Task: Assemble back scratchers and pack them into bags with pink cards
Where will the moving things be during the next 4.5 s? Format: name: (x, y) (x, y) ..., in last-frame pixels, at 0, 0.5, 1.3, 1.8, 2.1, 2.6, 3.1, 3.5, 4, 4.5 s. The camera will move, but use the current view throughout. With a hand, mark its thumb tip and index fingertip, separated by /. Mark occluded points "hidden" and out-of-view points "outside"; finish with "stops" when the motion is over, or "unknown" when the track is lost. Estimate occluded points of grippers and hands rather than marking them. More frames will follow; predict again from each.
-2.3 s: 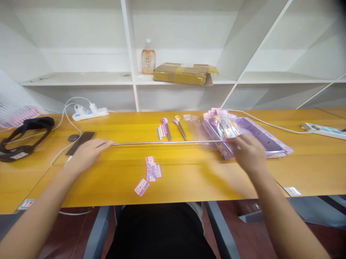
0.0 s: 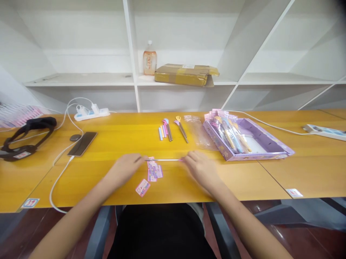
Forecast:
pink telescopic back scratcher with handle: (164, 160) (170, 154) (168, 153) (159, 142) (154, 138) (154, 141) (155, 142) (155, 143) (156, 139) (152, 152)
clear plastic bag: (200, 132) (200, 132) (200, 132) (200, 132) (200, 132) (200, 132) (200, 132) (195, 128) (196, 127) (140, 142)
left hand: (134, 163)/(143, 158) (104, 159)/(115, 154) (125, 162)/(136, 157) (151, 146)/(154, 143) (146, 146)/(149, 141) (148, 148)/(150, 143) (150, 149)/(151, 146) (150, 149)/(151, 146) (150, 148)/(153, 146) (161, 156)/(161, 154)
right hand: (188, 159)/(187, 162) (231, 155)/(230, 154) (207, 149)/(202, 149) (179, 131)/(180, 131) (192, 135)/(198, 132) (196, 133)/(198, 133) (195, 133)/(198, 133) (194, 133)/(199, 133) (198, 126)/(196, 129) (158, 153)/(156, 152)

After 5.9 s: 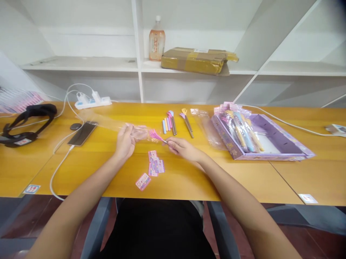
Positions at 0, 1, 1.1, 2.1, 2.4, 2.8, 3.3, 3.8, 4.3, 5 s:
pink telescopic back scratcher with handle: (165, 142) (168, 150) (167, 149) (147, 139) (139, 136) (142, 133) (147, 134) (147, 136) (152, 139) (155, 178)
clear plastic bag: (116, 125) (123, 126) (125, 126) (131, 133) (132, 131) (141, 132) (145, 131) (144, 133) (150, 135) (157, 179)
left hand: (134, 123)/(133, 128) (154, 138)/(156, 140) (154, 138)/(156, 140) (154, 139)/(156, 140) (160, 146)/(162, 147) (155, 140)/(157, 143) (160, 145)/(163, 149) (164, 154)/(162, 153) (155, 138)/(156, 138) (155, 139)/(153, 141)
right hand: (168, 141)/(165, 149) (166, 145)/(162, 146) (166, 145)/(161, 144) (170, 153)/(166, 141) (161, 149)/(160, 143) (165, 150)/(163, 142) (162, 148)/(165, 148) (161, 147)/(164, 145) (163, 151)/(160, 147) (161, 165)/(161, 155)

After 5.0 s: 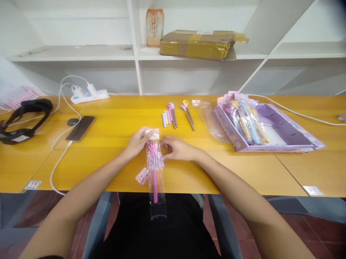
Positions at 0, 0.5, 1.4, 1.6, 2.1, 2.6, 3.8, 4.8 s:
pink telescopic back scratcher with handle: (155, 173) (155, 176) (157, 181) (158, 181) (157, 181) (157, 182) (161, 188) (161, 192)
clear plastic bag: (156, 174) (157, 178) (157, 182) (158, 181) (158, 181) (157, 181) (161, 186) (161, 188)
pink card: (161, 161) (165, 156) (164, 132) (165, 132) (164, 135) (162, 138) (165, 147) (163, 151)
left hand: (154, 133)/(152, 135) (152, 132)/(150, 136) (162, 143)/(161, 137) (162, 143)/(162, 137) (161, 143)/(160, 136) (160, 141)/(159, 133) (164, 151)/(167, 143) (161, 153)/(161, 140)
right hand: (161, 159)/(161, 149) (165, 159)/(165, 151) (166, 134)/(169, 124) (168, 133)/(169, 121) (167, 135)/(165, 122) (168, 133)/(167, 121) (165, 134)/(167, 127) (166, 154)/(159, 141)

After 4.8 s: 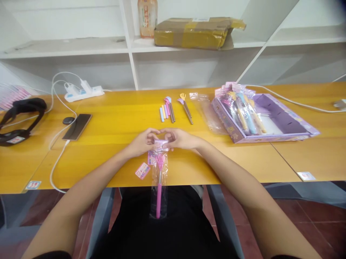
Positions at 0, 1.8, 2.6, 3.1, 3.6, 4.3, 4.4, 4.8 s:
pink telescopic back scratcher with handle: (159, 185) hidden (253, 118) stops
clear plastic bag: (159, 181) hidden (251, 115) stops
pink-claw telescopic back scratcher: (170, 110) (170, 110) (168, 108) (166, 117) (158, 145) (162, 144) (169, 136) (181, 121)
pink handle sleeve: (166, 112) (166, 112) (166, 112) (166, 112) (156, 129) (140, 119) (144, 120) (128, 115)
left hand: (160, 148)/(159, 135) (150, 130)/(150, 129) (152, 135)/(154, 133) (153, 135)/(154, 132) (160, 142)/(156, 134) (142, 127)/(144, 130) (139, 122)/(140, 127) (128, 116)/(126, 123)

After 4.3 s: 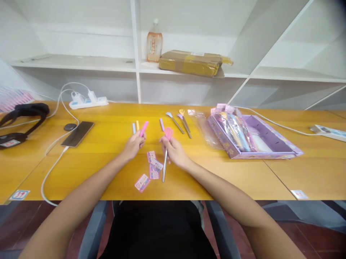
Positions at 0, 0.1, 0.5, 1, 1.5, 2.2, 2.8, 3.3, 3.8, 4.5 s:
pink-claw telescopic back scratcher: (166, 155) (173, 147) (184, 134) (186, 129) (183, 129) (180, 130) (178, 132) (171, 136) (169, 138) (165, 133)
pink handle sleeve: (144, 129) (147, 131) (131, 125) (154, 137) (154, 138) (151, 138) (153, 140) (154, 144) (155, 144) (149, 136)
left hand: (146, 137)/(146, 140) (143, 132)/(143, 137) (131, 126)/(129, 133) (150, 138)/(154, 138) (151, 139)/(156, 138) (150, 138)/(155, 137) (152, 140)/(156, 139) (155, 142)/(159, 142) (156, 143)/(159, 144) (151, 136)/(153, 135)
right hand: (162, 138)/(161, 142) (174, 127)/(171, 134) (189, 120)/(185, 126) (197, 116)/(191, 123) (196, 116)/(189, 124) (191, 122)/(183, 127) (186, 125)/(177, 131) (178, 130)/(169, 135) (175, 133)/(164, 138) (173, 132)/(171, 130)

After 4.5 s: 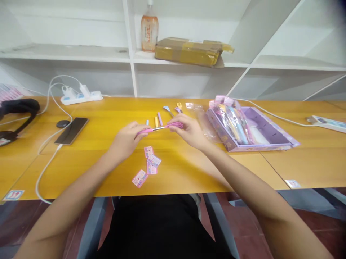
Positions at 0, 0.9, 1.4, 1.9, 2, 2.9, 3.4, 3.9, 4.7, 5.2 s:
pink-claw telescopic back scratcher: (160, 128) (168, 134) (174, 138) (173, 139) (170, 139) (161, 151) (160, 148) (175, 139) (166, 131) (155, 131)
pink handle sleeve: (145, 132) (95, 138) (99, 142) (105, 145) (113, 146) (151, 152) (147, 148) (107, 139) (106, 136) hidden
left hand: (147, 132)/(149, 130) (89, 138)/(104, 135) (97, 144)/(101, 140) (101, 148)/(108, 144) (110, 149)/(116, 146) (147, 155)/(153, 152) (134, 150)/(149, 145) (96, 141)/(108, 139) (108, 135)/(101, 137) (139, 132)/(140, 133)

